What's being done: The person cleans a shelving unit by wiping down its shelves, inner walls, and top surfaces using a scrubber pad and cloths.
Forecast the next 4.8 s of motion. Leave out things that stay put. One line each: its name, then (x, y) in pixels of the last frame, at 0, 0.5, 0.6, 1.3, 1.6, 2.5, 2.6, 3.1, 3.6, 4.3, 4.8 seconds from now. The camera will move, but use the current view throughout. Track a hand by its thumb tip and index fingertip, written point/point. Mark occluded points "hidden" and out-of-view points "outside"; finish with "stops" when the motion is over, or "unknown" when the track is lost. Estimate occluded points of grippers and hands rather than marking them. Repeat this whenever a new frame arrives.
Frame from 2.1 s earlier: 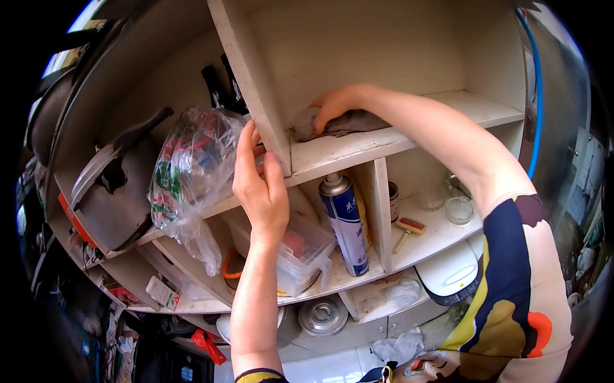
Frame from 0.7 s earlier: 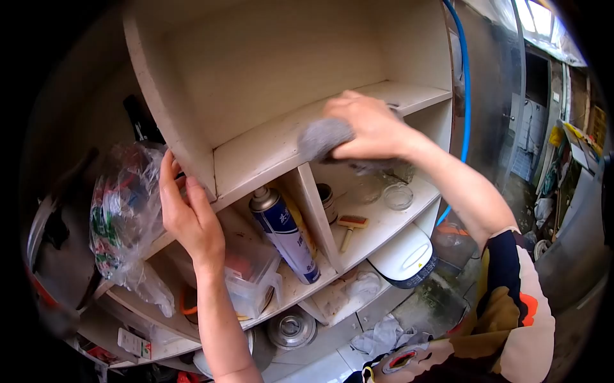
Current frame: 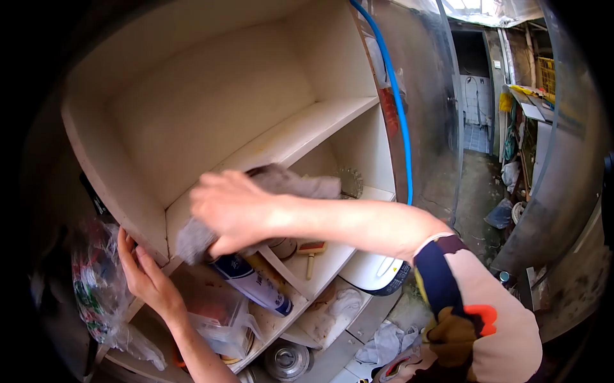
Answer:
gray cleaning cloth: (251, 206) (366, 117) (375, 108) (330, 141) (257, 194) (164, 220) (160, 215) (160, 199) (159, 204) (110, 124) (158, 79)
left hand: (135, 249)/(120, 228) (128, 251)/(118, 235) (128, 249)/(117, 235) (134, 241)/(131, 235) stops
right hand: (215, 244)/(209, 216) (358, 116)/(356, 97) (371, 110)/(370, 92) (326, 142)/(313, 126) (261, 192)/(253, 176) (130, 198)/(136, 209) (126, 184)/(130, 191) (126, 171)/(131, 175) (129, 181)/(139, 187) (111, 68)/(112, 81) (160, 32)/(164, 42)

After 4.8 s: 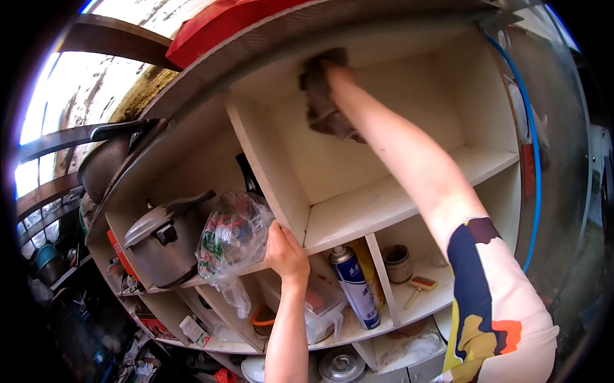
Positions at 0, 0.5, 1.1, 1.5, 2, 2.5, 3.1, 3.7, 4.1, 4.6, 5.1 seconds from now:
gray cleaning cloth: (321, 99) (313, 109) (309, 87) (262, 113) (433, 112) (466, 156) (358, 212) (387, 209) (427, 191) (468, 169) (427, 185)
right hand: (320, 59)/(324, 66) (310, 68)/(322, 68) (339, 49)/(330, 56) (294, 64)/(280, 74) (410, 100)/(418, 89) (447, 158)/(453, 150) (356, 216)/(346, 204) (391, 208)/(378, 201) (432, 191)/(411, 185) (461, 169)/(447, 163) (421, 188)/(412, 182)

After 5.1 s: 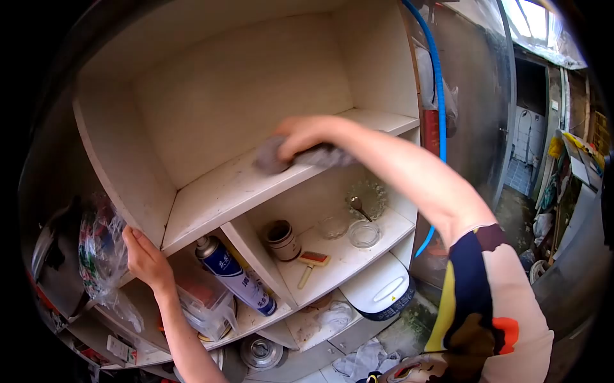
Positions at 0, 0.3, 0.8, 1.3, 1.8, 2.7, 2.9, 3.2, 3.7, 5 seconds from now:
gray cleaning cloth: (297, 156) (367, 115) (297, 137) (353, 116) (317, 109) (273, 130) (292, 75) (259, 127) (234, 146) (213, 152)
right hand: (288, 161)/(280, 153) (359, 117)/(361, 111) (290, 139)/(289, 133) (337, 114)/(344, 107) (315, 101)/(297, 95) (271, 127)/(263, 124) (283, 58)/(281, 50) (248, 117)/(242, 114) (221, 132)/(214, 130) (206, 151)/(196, 156)

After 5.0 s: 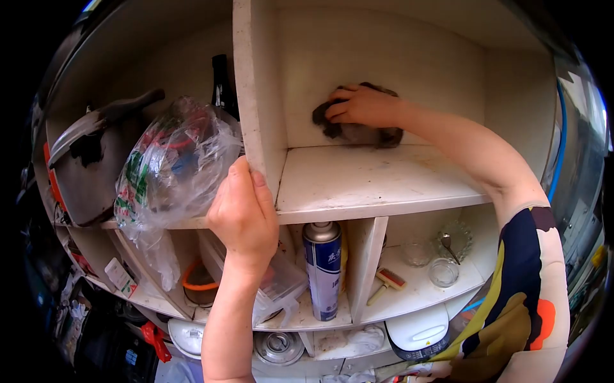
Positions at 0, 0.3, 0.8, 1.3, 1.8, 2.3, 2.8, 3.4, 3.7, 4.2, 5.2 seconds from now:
gray cleaning cloth: (357, 127) (332, 136) (331, 147) (343, 145) (334, 146) (346, 128) (373, 150) (484, 158) (475, 153) (338, 148) (344, 176)
right hand: (349, 122)/(334, 122) (318, 127)/(303, 126) (322, 141)/(291, 140) (331, 141)/(308, 127) (314, 150)/(297, 139) (319, 119)/(310, 108) (354, 147)/(338, 132) (480, 150)/(473, 144) (465, 147)/(458, 140) (318, 147)/(303, 132) (317, 179)/(283, 164)

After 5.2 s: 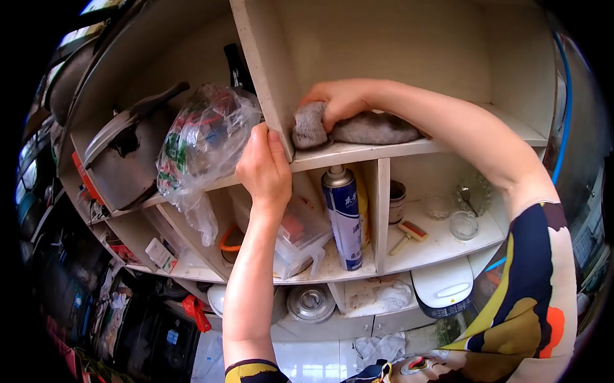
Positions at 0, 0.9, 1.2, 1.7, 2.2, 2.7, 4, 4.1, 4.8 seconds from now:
gray cleaning cloth: (348, 128) (386, 90) (395, 104) (344, 110) (338, 114) (325, 120) (267, 6) (269, 37) outside
left hand: (271, 131)/(270, 127) (271, 132)/(269, 129) (271, 132)/(270, 130) (275, 134)/(272, 128) (273, 133)/(273, 129) (274, 132)/(271, 129) (255, 137)/(260, 127) (244, 142)/(249, 130) (233, 149)/(238, 145)
right hand: (325, 133)/(297, 124) (372, 79)/(356, 62) (383, 108)/(376, 97) (321, 114)/(308, 104) (321, 117)/(307, 105) (292, 98)/(299, 94) outside (249, 30)/(223, 16) outside

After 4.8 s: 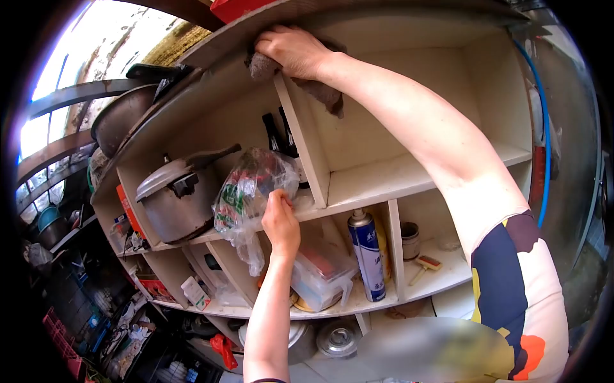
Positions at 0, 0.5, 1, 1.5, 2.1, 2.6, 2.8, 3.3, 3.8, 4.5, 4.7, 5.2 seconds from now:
gray cleaning cloth: (299, 79) (338, 194) (391, 155) (467, 127) (471, 143) (362, 168) (353, 170) (354, 150) (355, 173) (361, 188) (367, 186) (386, 170)
left hand: (281, 199)/(285, 196) (281, 198)/(285, 195) (289, 194)/(290, 188) (299, 195)/(301, 190) (302, 198)/(306, 192) (302, 199)/(307, 196) (303, 199)/(307, 197) (303, 202)/(307, 196) (305, 199)/(308, 195) (303, 198)/(307, 196) (303, 199)/(306, 196) (300, 199)/(302, 195)
right hand: (275, 59)/(264, 54) (327, 207)/(314, 205) (385, 138)/(365, 126) (464, 109)/(461, 95) (465, 137)/(463, 131) (351, 168)/(346, 160) (340, 169)/(332, 162) (344, 143)/(327, 134) (345, 175)/(329, 171) (349, 193)/(327, 192) (347, 192)/(327, 187) (383, 164)/(365, 155)

